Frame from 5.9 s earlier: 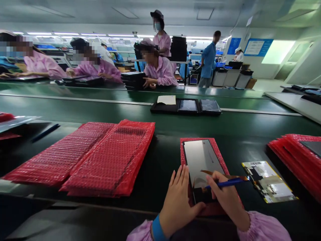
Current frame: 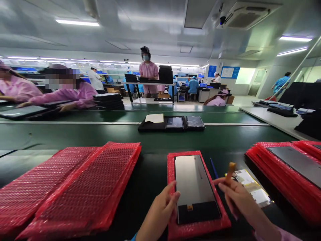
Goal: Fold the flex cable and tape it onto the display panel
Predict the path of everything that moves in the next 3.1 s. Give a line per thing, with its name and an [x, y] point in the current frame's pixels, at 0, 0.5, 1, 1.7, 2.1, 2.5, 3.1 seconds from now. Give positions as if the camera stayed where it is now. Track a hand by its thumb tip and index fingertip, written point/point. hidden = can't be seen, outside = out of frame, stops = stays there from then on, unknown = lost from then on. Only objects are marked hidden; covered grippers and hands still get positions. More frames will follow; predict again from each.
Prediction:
orange flex cable: [230, 173] [202, 194] [206, 174] [204, 181] stops
left hand: [178, 189]/[176, 183] [195, 221]/[203, 213] [185, 223]/[191, 197] [186, 228]/[196, 222] [186, 228]/[196, 222] [186, 228]/[196, 221] [184, 229]/[195, 205]
right hand: [218, 183]/[213, 185] [204, 213]/[198, 195] [192, 198]/[194, 203] [191, 200]/[190, 203] stops

